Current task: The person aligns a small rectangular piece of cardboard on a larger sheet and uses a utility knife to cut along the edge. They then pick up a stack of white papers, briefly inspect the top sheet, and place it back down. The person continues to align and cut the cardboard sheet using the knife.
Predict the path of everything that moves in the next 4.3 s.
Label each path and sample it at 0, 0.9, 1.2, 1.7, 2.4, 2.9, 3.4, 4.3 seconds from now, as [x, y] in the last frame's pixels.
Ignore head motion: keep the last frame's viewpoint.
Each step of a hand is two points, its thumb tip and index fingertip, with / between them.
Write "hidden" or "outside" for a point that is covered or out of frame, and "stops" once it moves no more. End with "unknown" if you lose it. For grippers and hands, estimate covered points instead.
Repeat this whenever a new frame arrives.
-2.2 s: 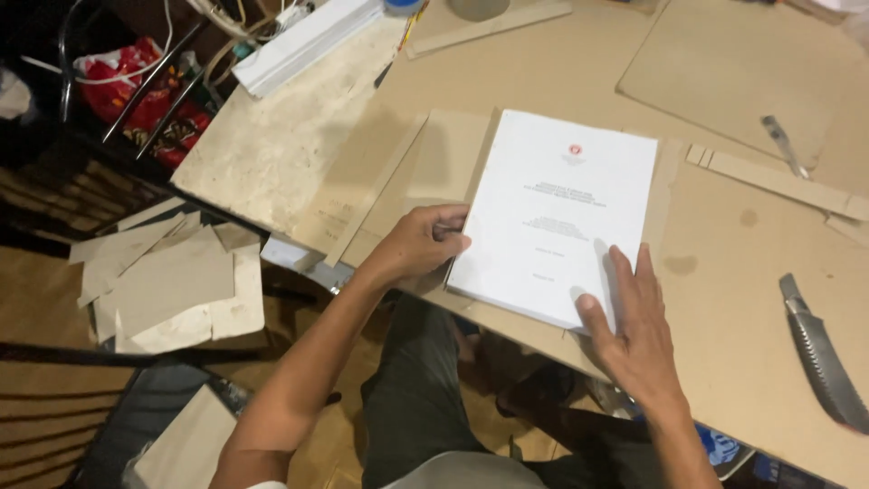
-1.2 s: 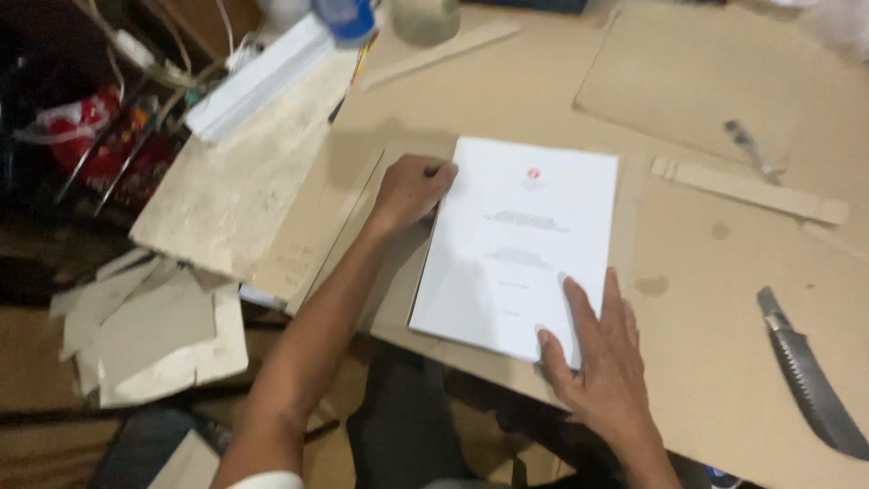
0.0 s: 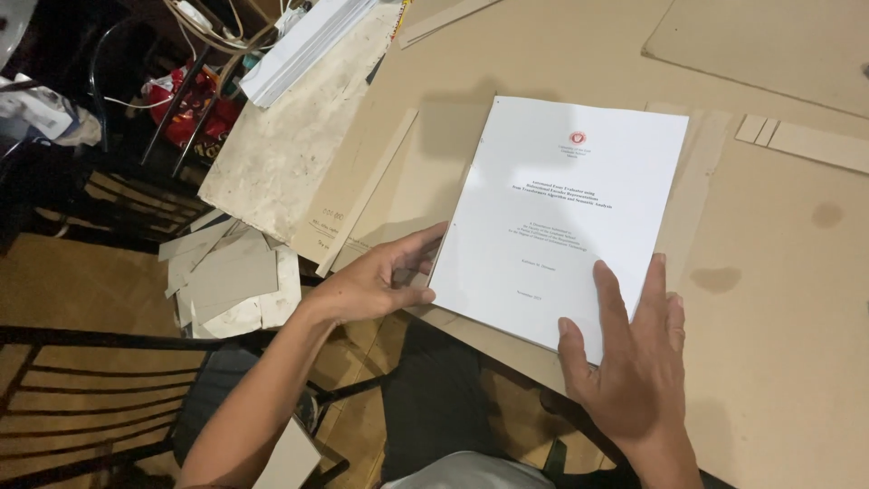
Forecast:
stack of white printed papers: [559, 224] [538, 225] [534, 227] [526, 224] [528, 223] [526, 233] [529, 239] outside
long cardboard spine strip: hidden [460, 189] [456, 199] [453, 196] [456, 201] [402, 231] [405, 270] hidden
left hand: [433, 298]/[452, 223] [452, 226]/[463, 204] [473, 157]/[472, 175] [472, 158]/[474, 163] [474, 159]/[476, 158] [404, 171]/[427, 191] [463, 214]/[443, 210] unknown
right hand: [566, 329]/[602, 268] [566, 325]/[593, 267] [566, 325]/[595, 267] [565, 322]/[596, 265] [551, 323]/[591, 265] [559, 320]/[629, 256] [573, 325]/[626, 267] outside

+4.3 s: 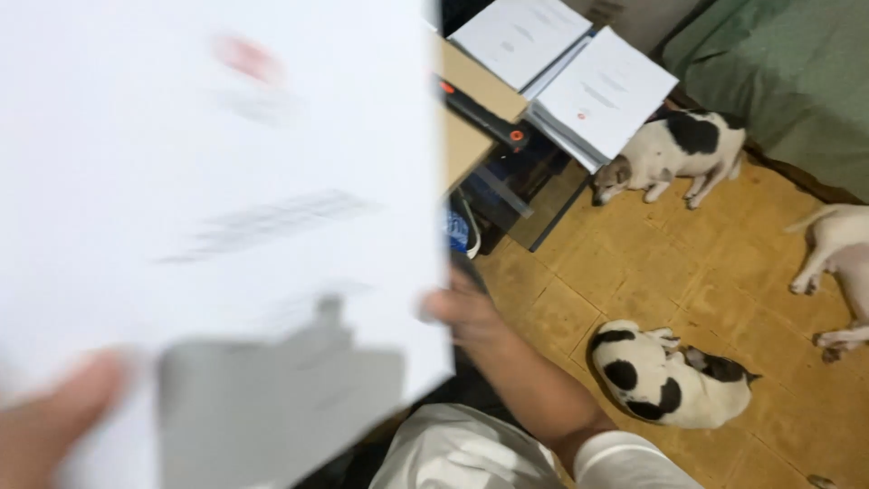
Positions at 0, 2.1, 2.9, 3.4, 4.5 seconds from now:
stack of white printed papers: [224, 231] [606, 89] stops
long cardboard spine strip: hidden [152, 355] [125, 370] [114, 386] [111, 383]
ballpoint pen: [171, 111] [171, 111] [196, 86] [192, 100] [111, 350]
left hand: [262, 258]/[271, 222] [159, 392]/[90, 374] [101, 455]/[99, 427] [135, 475]/[97, 455] [145, 467]/[121, 450]
right hand: [424, 306]/[394, 249] [414, 260]/[386, 260] [226, 85]/[225, 84] [195, 52]/[208, 73] [122, 383]/[120, 385]

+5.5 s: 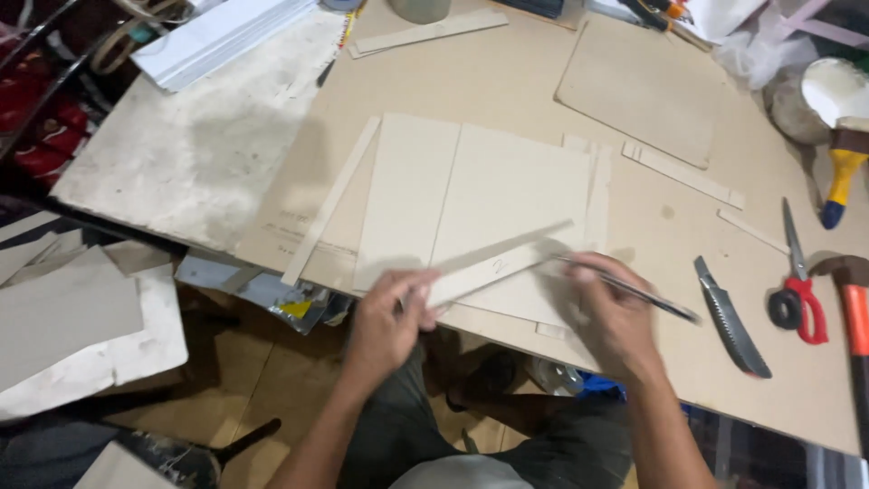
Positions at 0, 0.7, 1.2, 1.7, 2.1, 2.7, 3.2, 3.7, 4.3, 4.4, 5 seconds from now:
long cardboard spine strip: [492, 269] [446, 48] stops
ballpoint pen: [631, 289] [690, 327] [545, 273] outside [782, 277] [761, 281] stops
large cardboard sheet: [512, 221] [512, 221] [512, 221] [512, 221] [512, 221] [512, 221] [524, 226] [435, 203] [440, 219] stops
left hand: [422, 286]/[434, 270] [447, 114]/[443, 108] [441, 91]/[423, 67] [430, 127]/[425, 121] [497, 276]/[496, 232] [491, 338]/[488, 317] [449, 272]/[423, 229] [361, 234]/[358, 213] [394, 243]/[369, 212] [392, 241]/[369, 211] [405, 237]/[372, 207]
right hand: [579, 275]/[570, 261] [646, 321]/[623, 340] [540, 283]/[533, 325] outside [774, 305]/[794, 308] [735, 330]/[736, 323] [569, 309]/[583, 287] [561, 302]/[589, 279] [581, 304]/[598, 288] [578, 303]/[595, 287] [731, 247]/[733, 229]

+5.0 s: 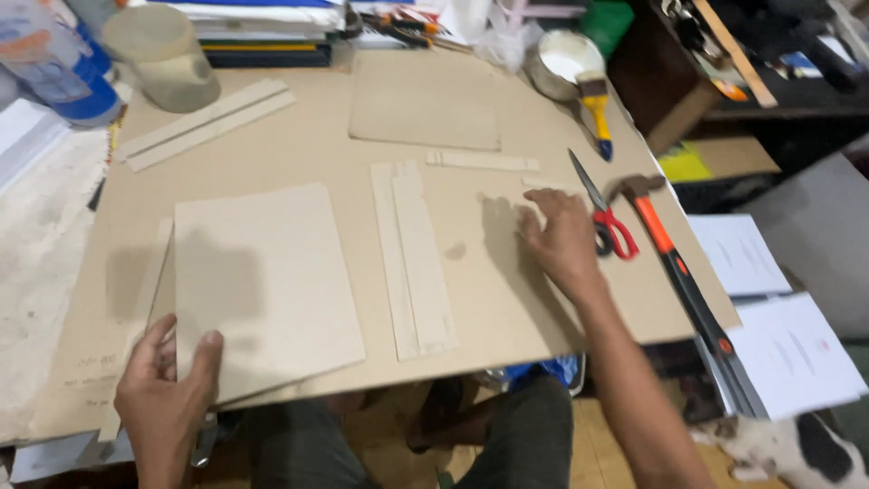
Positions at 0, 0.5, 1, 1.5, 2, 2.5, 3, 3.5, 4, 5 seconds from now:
large cardboard sheet: [265, 292] [258, 298] [265, 294] [266, 296] [268, 295] [270, 285] [273, 281] [270, 282] [292, 267] [339, 260]
small cardboard gauge strip with black lines: [482, 162] [482, 162] [479, 160] [481, 160] [481, 155] [494, 253] [493, 307] stops
left hand: [211, 336]/[173, 319] [215, 335]/[171, 319] [213, 330]/[174, 316] [215, 329]/[177, 315] [214, 330]/[176, 316] [221, 333]/[181, 315] [235, 330]/[179, 320] [235, 328]/[180, 319] [244, 324]/[194, 307] [296, 300]/[251, 283]
right hand: [527, 211]/[524, 196] [464, 180]/[453, 162] [472, 180]/[456, 161] [470, 160]/[448, 150] [461, 157]/[458, 152] [475, 265]/[466, 243] [466, 323]/[456, 305] stops

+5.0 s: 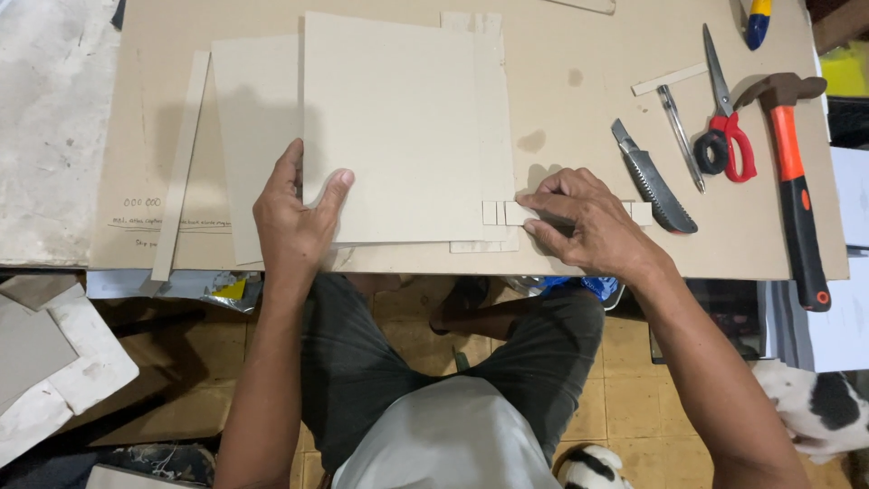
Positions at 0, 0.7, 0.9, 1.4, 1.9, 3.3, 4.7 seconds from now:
left hand: [346, 171]/[296, 143] [347, 170]/[299, 143] [347, 168]/[299, 142] [346, 169]/[298, 143] [361, 181]/[298, 142] [395, 216]/[312, 140] [410, 229]/[317, 145]

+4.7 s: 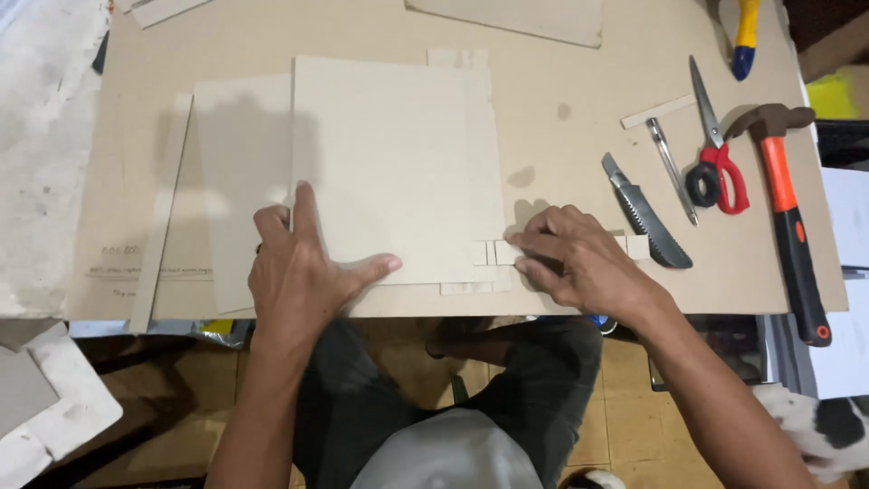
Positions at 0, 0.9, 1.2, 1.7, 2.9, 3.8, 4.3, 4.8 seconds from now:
small cardboard gauge strip with black lines: [561, 250] [560, 250] [557, 251] [557, 251] [562, 103] [542, 87] stops
left hand: [398, 269]/[302, 187] [405, 269]/[303, 189] [409, 269]/[305, 191] [410, 269]/[306, 190] [456, 267]/[466, 147] [460, 268]/[471, 144] stops
right hand: [519, 269]/[508, 241] [519, 267]/[508, 241] [520, 267]/[508, 240] [520, 267]/[508, 240] [526, 116]/[516, 97] [507, 102]/[495, 81] stops

